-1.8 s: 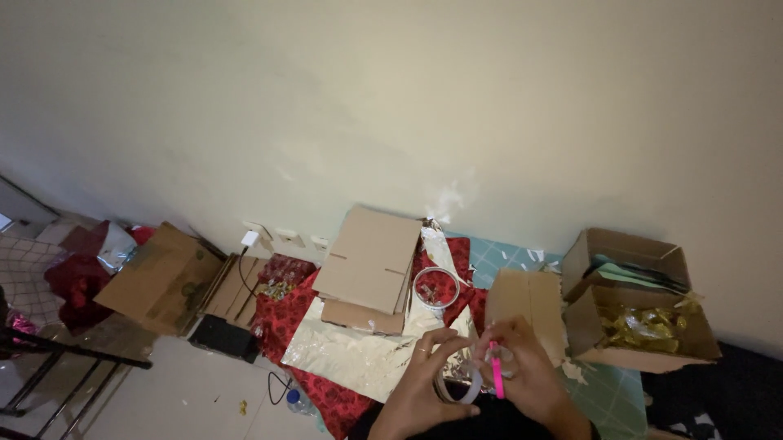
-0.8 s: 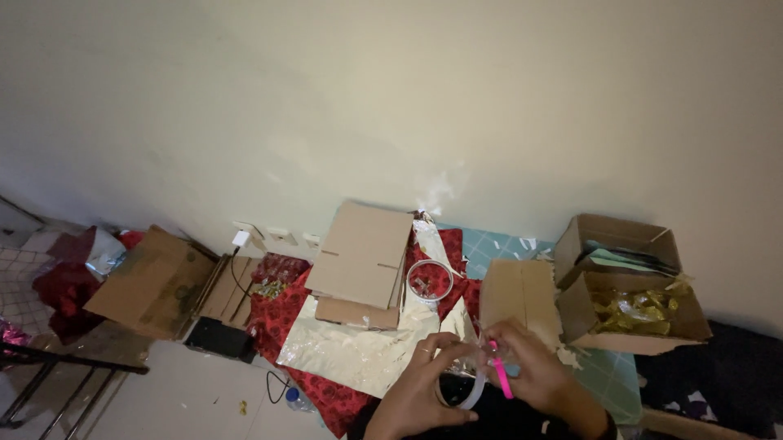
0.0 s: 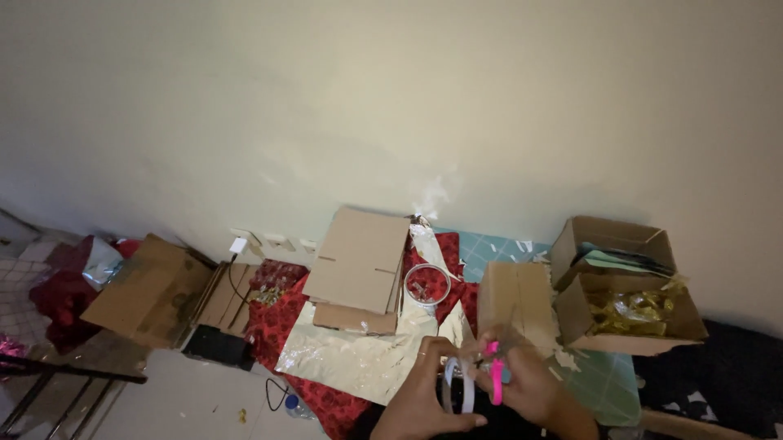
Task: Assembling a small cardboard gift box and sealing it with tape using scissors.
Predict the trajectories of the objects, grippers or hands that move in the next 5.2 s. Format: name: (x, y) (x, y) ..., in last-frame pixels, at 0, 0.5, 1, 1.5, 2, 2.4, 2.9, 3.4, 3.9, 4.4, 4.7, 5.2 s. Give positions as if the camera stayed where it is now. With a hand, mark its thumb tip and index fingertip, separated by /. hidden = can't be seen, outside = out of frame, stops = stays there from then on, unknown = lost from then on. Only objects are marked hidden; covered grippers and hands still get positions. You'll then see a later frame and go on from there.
pink-handled scissors: (495, 362) (497, 362) (498, 361) (513, 346) (505, 330) (506, 309) (522, 380) (520, 390) (517, 395) (468, 392) (433, 341) (411, 328)
roll of clear tape: (458, 387) (461, 392) (464, 392) (459, 393) (461, 401) (463, 399) (440, 378) (443, 395) (440, 404) (404, 355) (411, 329) (394, 311)
left hand: (487, 420)/(463, 359) (487, 434)/(467, 365) (489, 428)/(470, 368) (482, 406)/(476, 352) (492, 402)/(475, 370) (490, 418)/(500, 345) (455, 400)/(456, 314) (461, 416)/(474, 334) (456, 425)/(463, 370) (420, 379)/(373, 298) (436, 346)/(387, 287) (402, 323)/(364, 274)
right hand: (469, 367)/(474, 357) (472, 375)/(477, 364) (479, 371)/(482, 359) (486, 375)/(487, 345) (492, 346)/(496, 340) (484, 342)/(492, 315) outside/(512, 385) (562, 412)/(551, 409) (557, 413)/(548, 412) (477, 436)/(468, 390) (434, 366)/(436, 350) (417, 342)/(423, 334)

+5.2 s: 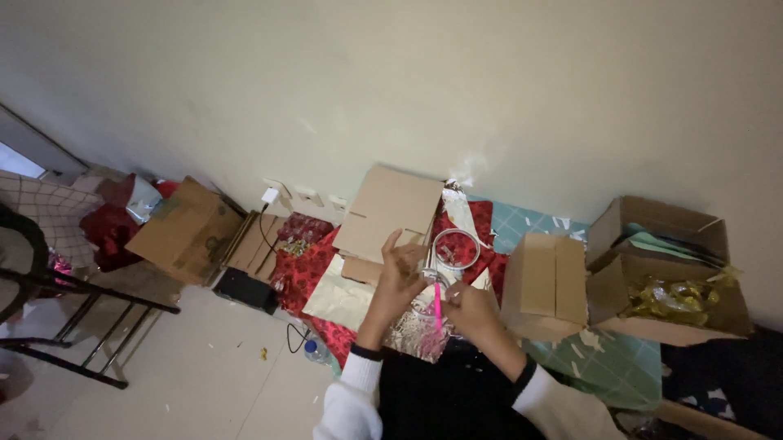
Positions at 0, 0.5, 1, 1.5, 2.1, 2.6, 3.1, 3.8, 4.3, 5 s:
roll of clear tape: (423, 271) (430, 292) stops
left hand: (431, 283)/(398, 232) (505, 334)/(503, 268) (562, 338)/(568, 285) (558, 297)/(555, 266) stops
right hand: (441, 304)/(447, 298) (494, 272)/(485, 268) (560, 282)/(559, 284) (588, 242)/(595, 202) (572, 235)/(574, 194) (558, 232)/(570, 193) (557, 232)/(573, 195) (560, 234)/(581, 196) stops

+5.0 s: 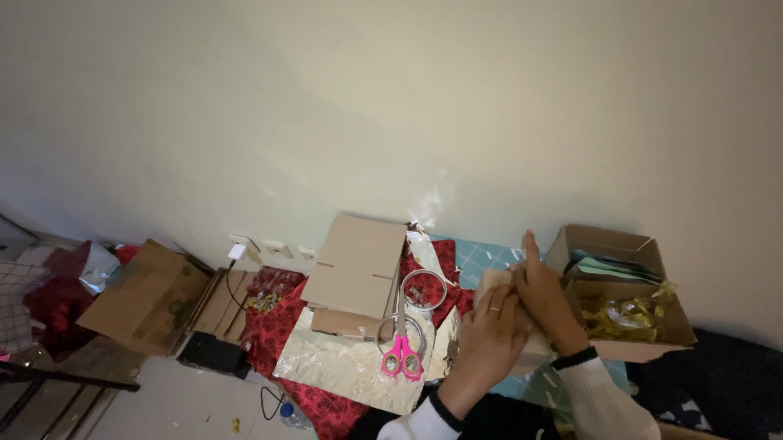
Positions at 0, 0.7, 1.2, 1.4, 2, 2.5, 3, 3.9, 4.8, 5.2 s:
left hand: (526, 327)/(517, 297) (527, 326)/(517, 297) (516, 301)/(512, 260) (518, 302)/(517, 263) (516, 303)/(512, 264) (520, 303)/(511, 261) (519, 304)/(505, 259) (516, 307)/(492, 259) (514, 307)/(508, 277) (516, 306)/(506, 276)
right hand: (512, 266)/(529, 230) (514, 266)/(533, 231) (511, 265)/(536, 231) (514, 265)/(537, 230) (536, 251)/(532, 239) (523, 265)/(517, 253) (518, 271)/(511, 256) (505, 265)/(509, 256) (511, 256)/(518, 254) (514, 286)/(520, 275)

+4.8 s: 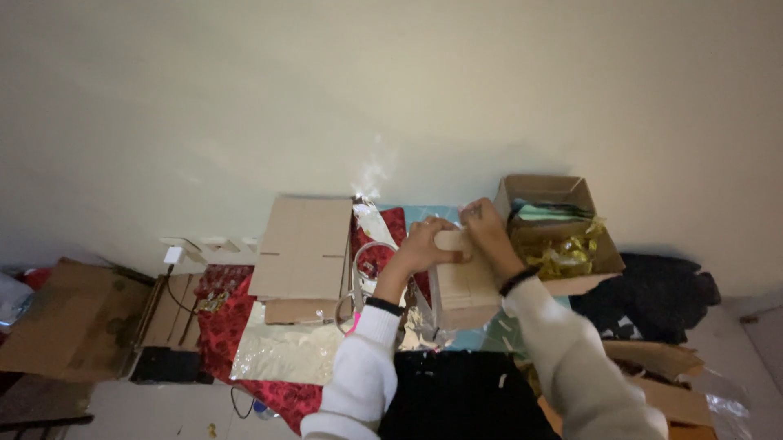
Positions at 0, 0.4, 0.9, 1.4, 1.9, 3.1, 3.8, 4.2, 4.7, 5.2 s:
small closed cardboard box: (466, 280) (468, 279) (467, 280) (470, 281) (471, 281) (462, 274) (464, 268) (466, 268) (458, 251) (458, 251)
left hand: (465, 260)/(458, 232) (467, 259)/(456, 232) (456, 229)/(458, 230) (460, 229)/(458, 236) (460, 232)/(455, 240) (458, 220)/(451, 225) (450, 218)/(447, 222) (443, 205)/(446, 211) (422, 195)/(430, 198) (341, 320)/(334, 310)
right hand: (459, 211)/(466, 209) (464, 240)/(469, 228) (458, 243)/(453, 229) (465, 246)/(454, 230) (462, 223)/(463, 221) (455, 228)/(477, 207) (464, 236)/(481, 211) (471, 224)/(486, 206) (471, 220)/(479, 208) (384, 319)/(372, 312)

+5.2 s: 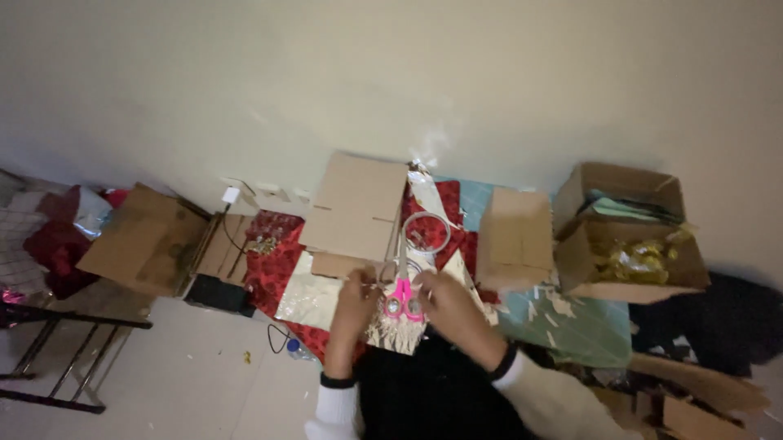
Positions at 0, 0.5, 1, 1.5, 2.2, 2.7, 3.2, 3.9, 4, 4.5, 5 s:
pink-handled scissors: (403, 286) (413, 285) (434, 287) (478, 299) (470, 303) (482, 302) (480, 321) (475, 318) (474, 318) (479, 315) (497, 315)
roll of clear tape: (401, 281) (403, 279) (403, 270) (412, 302) (422, 296) (432, 294) (428, 303) (431, 301) (431, 301) (436, 297) (448, 305)
left hand: (378, 288)/(372, 276) (398, 288)/(399, 280) (422, 289)/(416, 291) (423, 292)/(418, 305) (430, 299)/(442, 301) (435, 317)/(425, 271) (415, 313)/(422, 263) (423, 319)/(426, 270) (423, 318)/(429, 273) (429, 313)/(432, 279) (446, 312)/(440, 264)
right hand: (421, 295)/(411, 285) (401, 312)/(415, 278) (427, 316)/(428, 281) (448, 340)/(454, 267) (424, 329)/(455, 273) (432, 318)/(466, 280) (443, 336)/(459, 299) (421, 332)/(444, 283) (420, 332)/(440, 287) (421, 325)/(432, 266) (447, 329)/(466, 294)

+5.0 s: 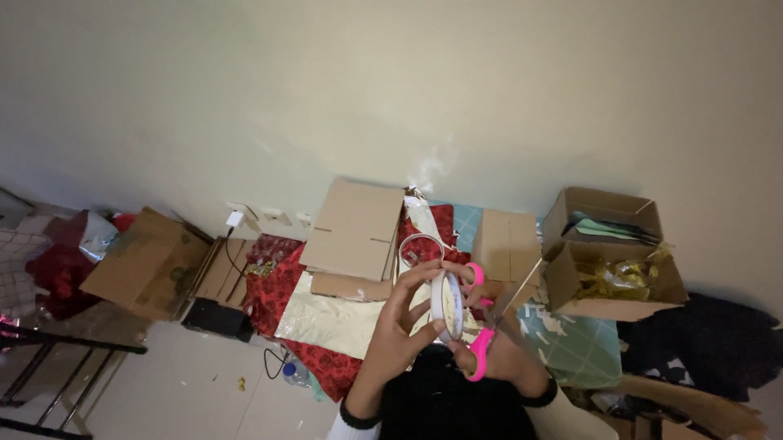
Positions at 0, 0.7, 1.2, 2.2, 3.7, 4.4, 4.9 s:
pink-handled scissors: (493, 320) (494, 339) (491, 342) (491, 335) (490, 328) stops
left hand: (445, 319)/(440, 275) (447, 333)/(438, 276) (435, 332)/(438, 268) (436, 330)/(454, 278) (435, 309)/(455, 265) (444, 313)/(454, 266) (445, 308)/(457, 270)
right hand: (447, 337)/(465, 304) (445, 337)/(473, 320) (432, 351)/(460, 319) (428, 344)/(453, 277) (448, 315)/(438, 297) (440, 339)/(477, 303) (448, 326)/(456, 298)

